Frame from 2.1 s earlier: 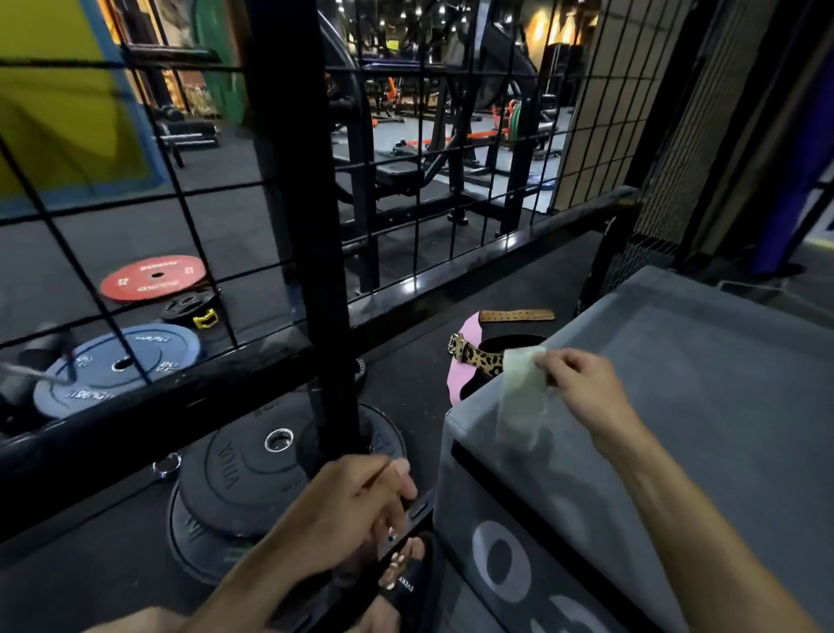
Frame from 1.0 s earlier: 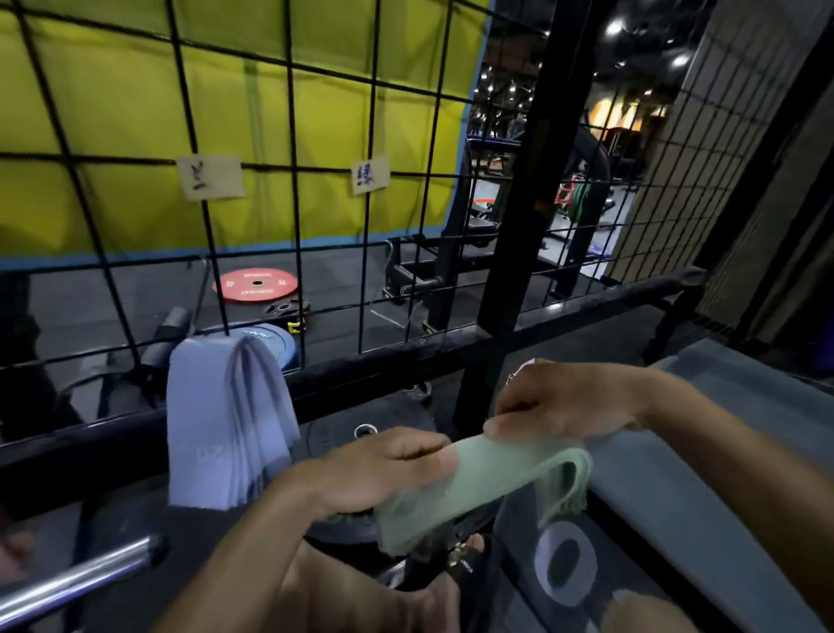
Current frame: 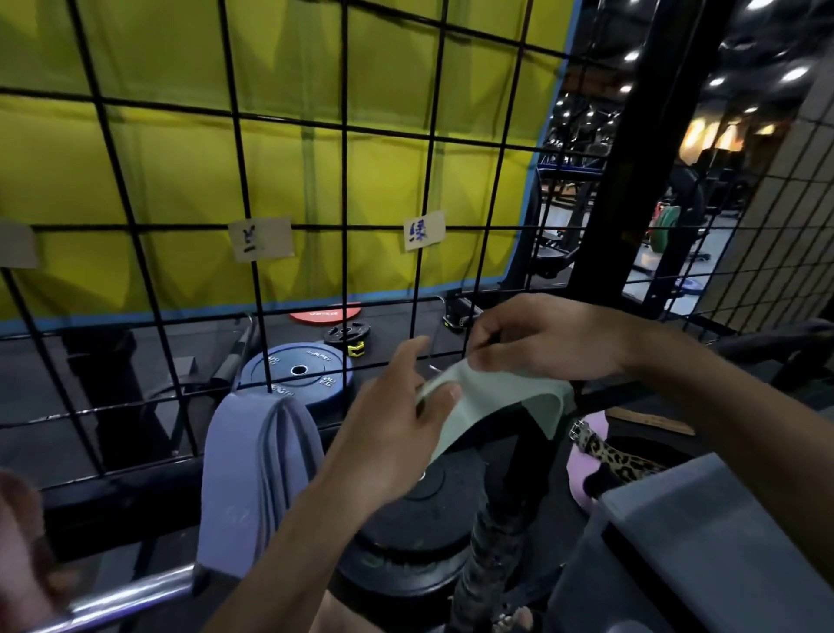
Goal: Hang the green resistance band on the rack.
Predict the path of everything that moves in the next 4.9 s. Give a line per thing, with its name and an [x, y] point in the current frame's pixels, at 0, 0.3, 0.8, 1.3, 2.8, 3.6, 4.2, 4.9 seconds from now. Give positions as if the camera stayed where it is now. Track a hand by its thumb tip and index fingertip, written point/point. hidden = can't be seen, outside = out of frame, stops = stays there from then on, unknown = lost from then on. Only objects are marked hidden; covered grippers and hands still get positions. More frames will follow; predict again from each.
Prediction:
bundle of green resistance bands: [487, 393] [477, 383] [486, 365] [471, 363] [449, 393] [459, 396] [452, 410] [442, 420]
left hand: [458, 382]/[432, 330] [460, 368]/[461, 358] [457, 362]/[462, 376] [433, 353]/[427, 389] [451, 385]/[417, 402] [463, 382]/[450, 382] [465, 372]/[459, 411] [475, 405]/[458, 394]
right hand: [466, 354]/[477, 366] [457, 349]/[460, 357] [455, 339]/[465, 357] [451, 343]/[457, 364] [419, 347]/[425, 366] [439, 364]/[419, 363] [468, 367]/[437, 350] [464, 386]/[434, 381]

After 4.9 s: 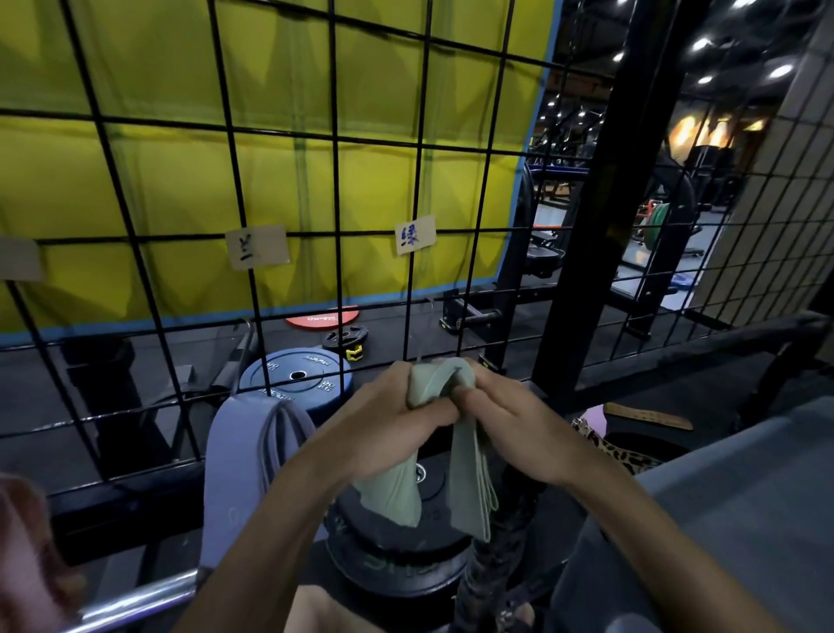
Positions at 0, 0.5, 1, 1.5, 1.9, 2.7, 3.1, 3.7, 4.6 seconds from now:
bundle of green resistance bands: [438, 418] [441, 419] [436, 426] [428, 423] [425, 425] [449, 423] [451, 407] [432, 414] [430, 439]
left hand: [468, 401]/[452, 392] [424, 375]/[427, 402] [412, 397]/[434, 405] [400, 386]/[406, 404] [401, 380]/[411, 398] [466, 366]/[450, 383] [463, 367]/[445, 387] [464, 383]/[450, 378] [414, 386]/[422, 388]
right hand: [458, 383]/[429, 380] [459, 392]/[438, 377] [455, 397]/[438, 375] [462, 389]/[447, 391] [447, 391]/[435, 368] [458, 410]/[454, 379] [444, 418]/[446, 384] [459, 395]/[442, 383] [438, 442]/[422, 459]

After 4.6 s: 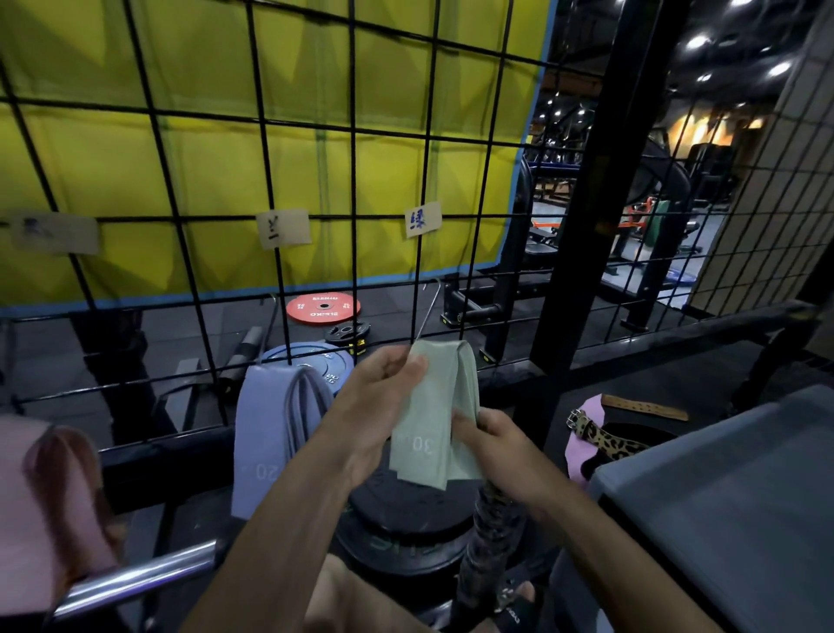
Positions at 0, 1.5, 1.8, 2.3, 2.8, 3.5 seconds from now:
left hand: [422, 358]/[429, 361] [373, 535]/[390, 536] [216, 459]/[210, 425] outside outside outside
right hand: [443, 410]/[429, 427] [403, 454]/[434, 466] [293, 474]/[300, 468] [140, 537]/[133, 549] [31, 551]/[44, 554] outside

